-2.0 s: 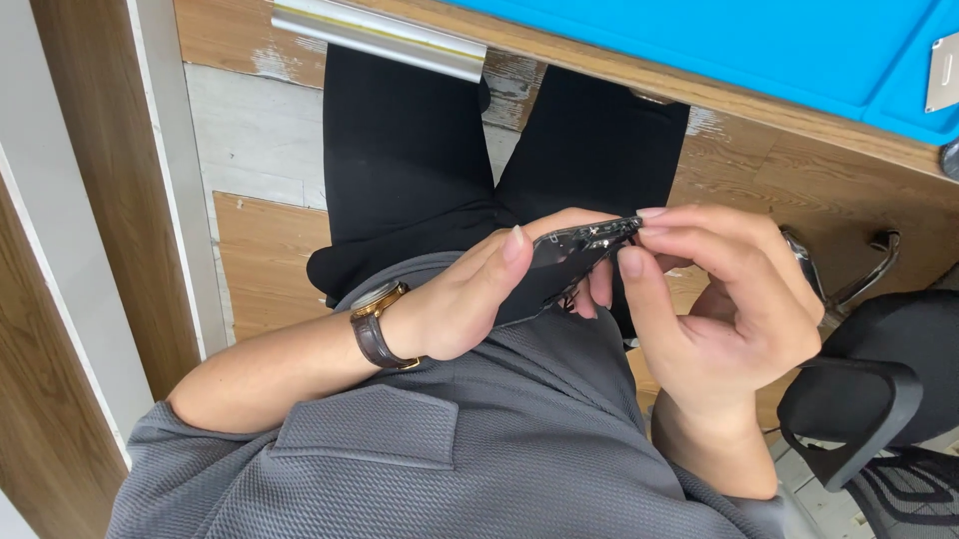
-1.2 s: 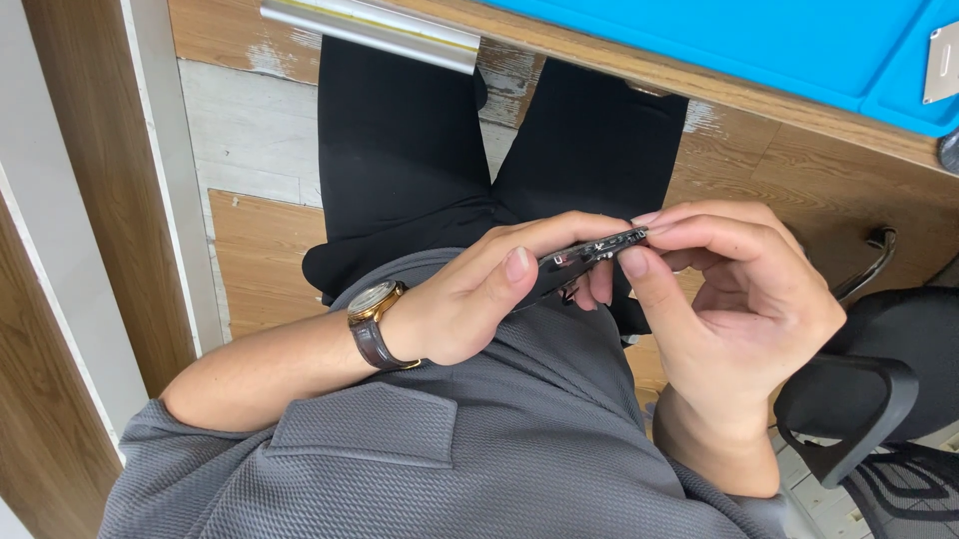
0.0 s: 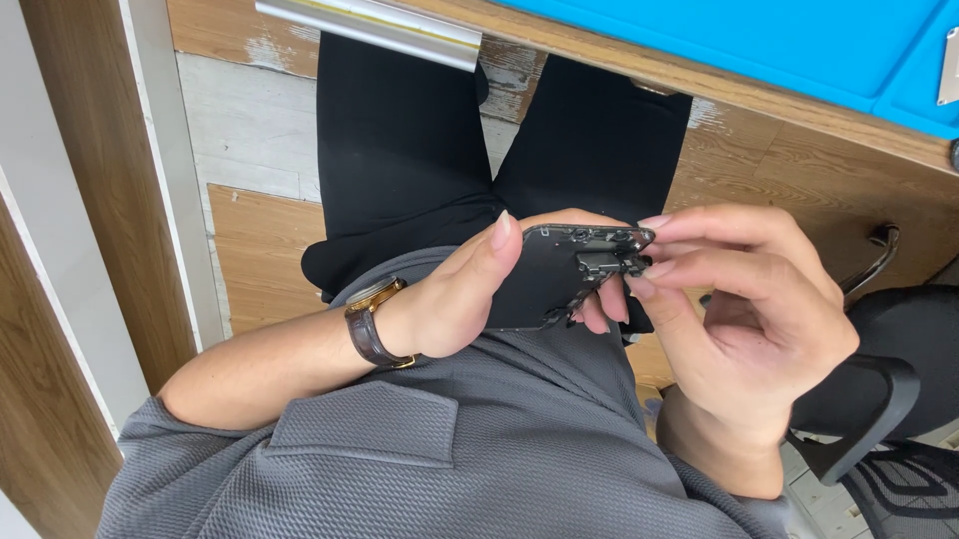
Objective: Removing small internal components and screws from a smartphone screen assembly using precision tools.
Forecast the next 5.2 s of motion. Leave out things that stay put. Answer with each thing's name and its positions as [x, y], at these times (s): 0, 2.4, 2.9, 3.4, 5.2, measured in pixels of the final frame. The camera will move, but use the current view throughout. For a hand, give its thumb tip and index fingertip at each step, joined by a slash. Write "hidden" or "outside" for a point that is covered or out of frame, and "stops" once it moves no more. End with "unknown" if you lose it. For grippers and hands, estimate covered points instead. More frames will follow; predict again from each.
black smartphone screen assembly: [557, 274] [334, 261] [332, 262] [463, 347] [343, 310]
left hand: [507, 216]/[616, 268] [246, 199]/[450, 193] [251, 170]/[449, 207] [443, 302]/[560, 334] [206, 196]/[482, 240]

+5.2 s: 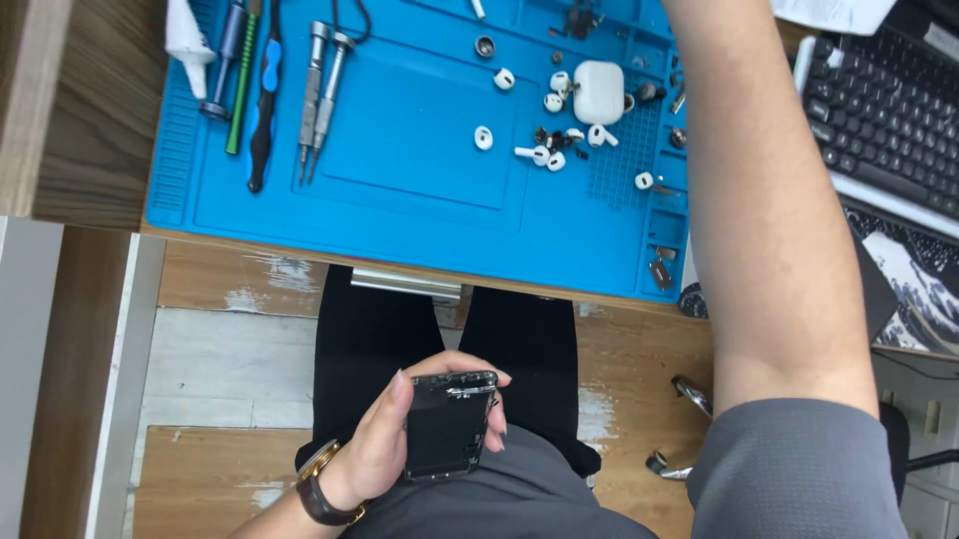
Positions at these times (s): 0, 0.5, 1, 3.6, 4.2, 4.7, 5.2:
black smartphone screen assembly: [447, 424] [382, 414] [455, 429] [456, 381] [442, 343] [467, 364] [493, 391]
yellow squeeze bottle with black nozzle: hidden hidden [711, 336] hidden hidden [701, 329] [682, 363]
left hand: [403, 371]/[500, 384] [304, 417]/[451, 383] [401, 417]/[523, 381] [409, 347]/[513, 346] [392, 331]/[502, 319] [409, 353]/[526, 338] [438, 392]/[548, 365]

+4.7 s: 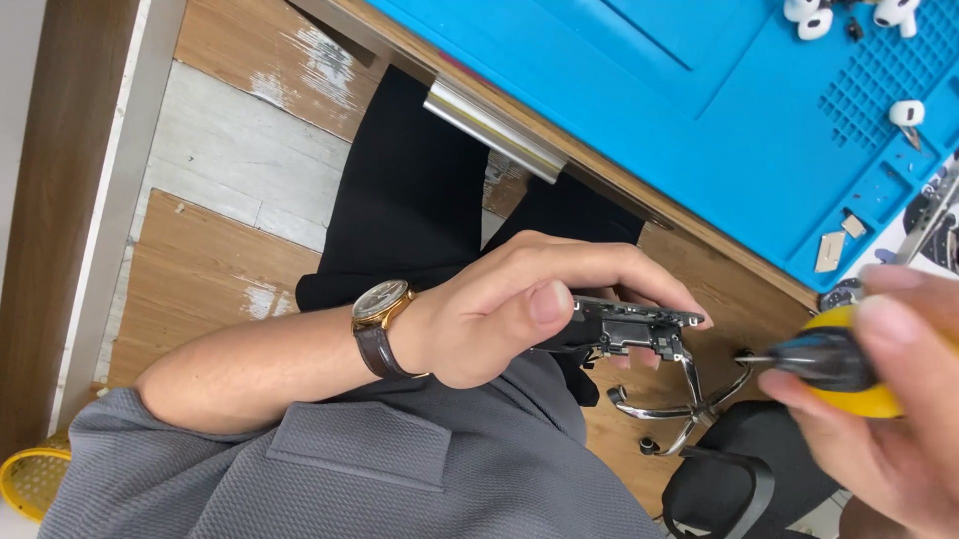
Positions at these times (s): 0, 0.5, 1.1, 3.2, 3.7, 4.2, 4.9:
black smartphone screen assembly: [614, 325] [637, 377] [630, 357] [631, 350] [664, 410] [645, 418] [636, 414]
metal tweezers: [932, 214] [932, 214] [932, 214] [853, 281] [829, 462] [749, 503] [740, 503]
yellow squeeze bottle with black nozzle: [862, 362] [843, 405] [824, 404] hidden hidden hidden hidden
left hand: [561, 290]/[692, 310] [587, 370]/[706, 358] [592, 360]/[688, 329] [622, 311]/[677, 331] [673, 338]/[716, 396] [665, 330]/[722, 431] [653, 323]/[708, 437]
right hand: [795, 379]/[863, 287] [756, 423]/[778, 333] [738, 413]/[746, 318] [923, 212]/[903, 231] [868, 519]/[822, 472] [793, 491]/[783, 479] [722, 472]/[748, 431]

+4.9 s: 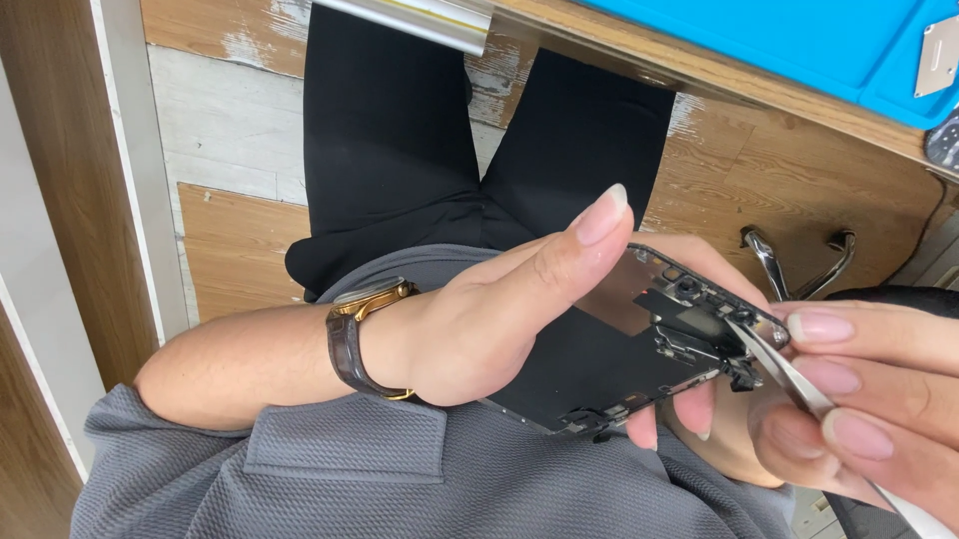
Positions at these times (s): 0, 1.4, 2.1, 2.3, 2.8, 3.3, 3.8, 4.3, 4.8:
black smartphone screen assembly: [617, 344] [652, 351] [668, 364] [673, 368] [667, 382] [668, 392] stops
metal tweezers: [827, 412] [882, 423] [853, 417] [856, 415] [851, 418] [851, 420] [847, 413] stops
left hand: [618, 208]/[739, 359] [611, 269]/[755, 339] [605, 348]/[733, 345] [602, 363]/[727, 343] [597, 375]/[738, 346] [610, 396]/[746, 358] [616, 395]/[733, 363] stops
right hand: [798, 380]/[833, 327] [904, 510]/[889, 415] [909, 479]/[841, 402] [925, 467]/[829, 402] [914, 470]/[833, 410] [916, 469]/[843, 412] [891, 462]/[831, 406] [895, 444]/[825, 399] [882, 431]/[818, 395]

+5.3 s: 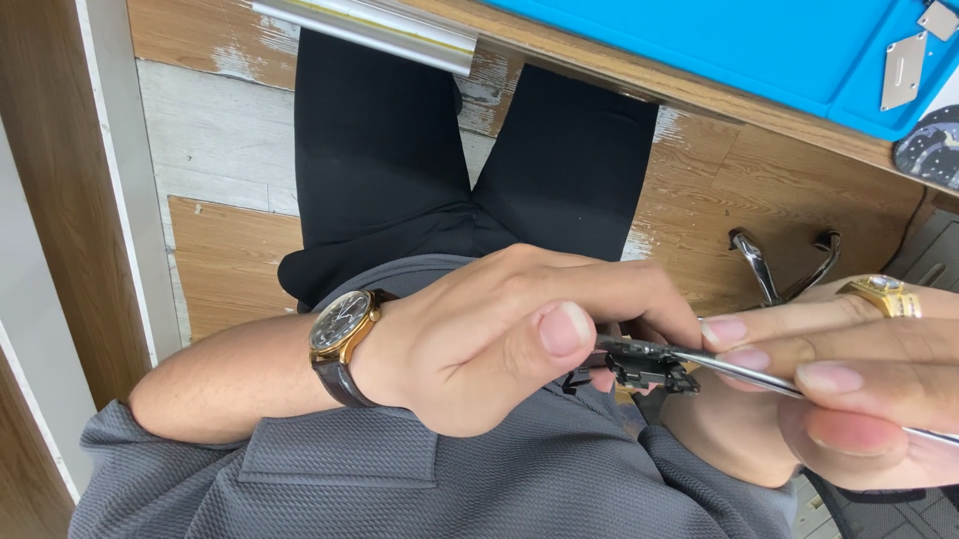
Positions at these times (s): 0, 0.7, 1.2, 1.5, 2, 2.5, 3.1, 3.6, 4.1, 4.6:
black smartphone screen assembly: [629, 359] [633, 368] [636, 375] [635, 374] [631, 372] [634, 376] [629, 373] [624, 356] [618, 355] [603, 374]
metal tweezers: [809, 394] [801, 383] [803, 381] [802, 381] [801, 382] [802, 385] [800, 384] [812, 438] [798, 443] [798, 422]
left hand: [566, 319]/[705, 350] [573, 337]/[696, 349] [576, 345]/[698, 351] [576, 344]/[695, 352] [572, 344]/[698, 354] [576, 345]/[694, 365] [569, 337]/[693, 362] [550, 337]/[683, 339] [551, 379]/[677, 328] [569, 421]/[677, 329]
right hand: [816, 460]/[813, 386] [831, 400]/[786, 365] [843, 402]/[786, 364] [841, 397]/[785, 363] [832, 402]/[774, 363] [829, 401]/[777, 373] [846, 410]/[790, 376] [848, 439]/[787, 425] [761, 439]/[757, 350] [790, 443]/[795, 418]

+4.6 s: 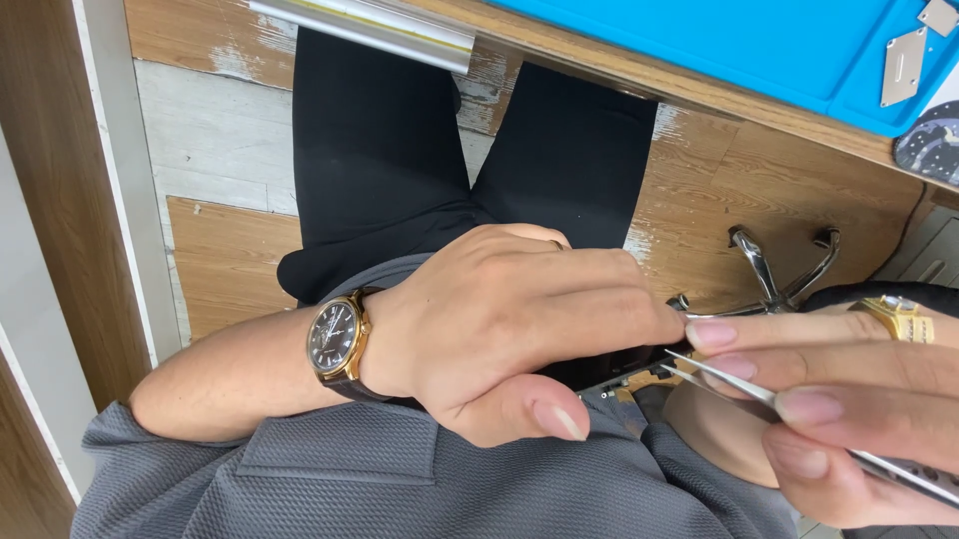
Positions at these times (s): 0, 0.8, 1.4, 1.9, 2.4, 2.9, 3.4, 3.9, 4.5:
black smartphone screen assembly: [607, 371] [618, 360] [608, 343] [565, 344] [604, 358] [579, 362] [569, 358] [594, 369] [560, 379]
metal tweezers: [802, 419] [799, 428] [805, 413] [768, 411] [782, 430] [778, 424] [787, 424] [776, 439] [776, 419]
left hand: [573, 420]/[681, 326] [561, 375]/[683, 348] [556, 288]/[681, 342] [539, 230]/[663, 351] [563, 320]/[664, 358] [563, 284]/[663, 364] [562, 264]/[665, 360] [554, 313]/[664, 371] [555, 275]/[673, 356]
right hand: [793, 440]/[799, 415] [760, 435]/[740, 372] [846, 486]/[804, 414] [765, 438]/[774, 425] [754, 465]/[785, 430] [760, 463]/[756, 414] [768, 433]/[803, 428] [748, 454]/[785, 438] [738, 445]/[782, 429]

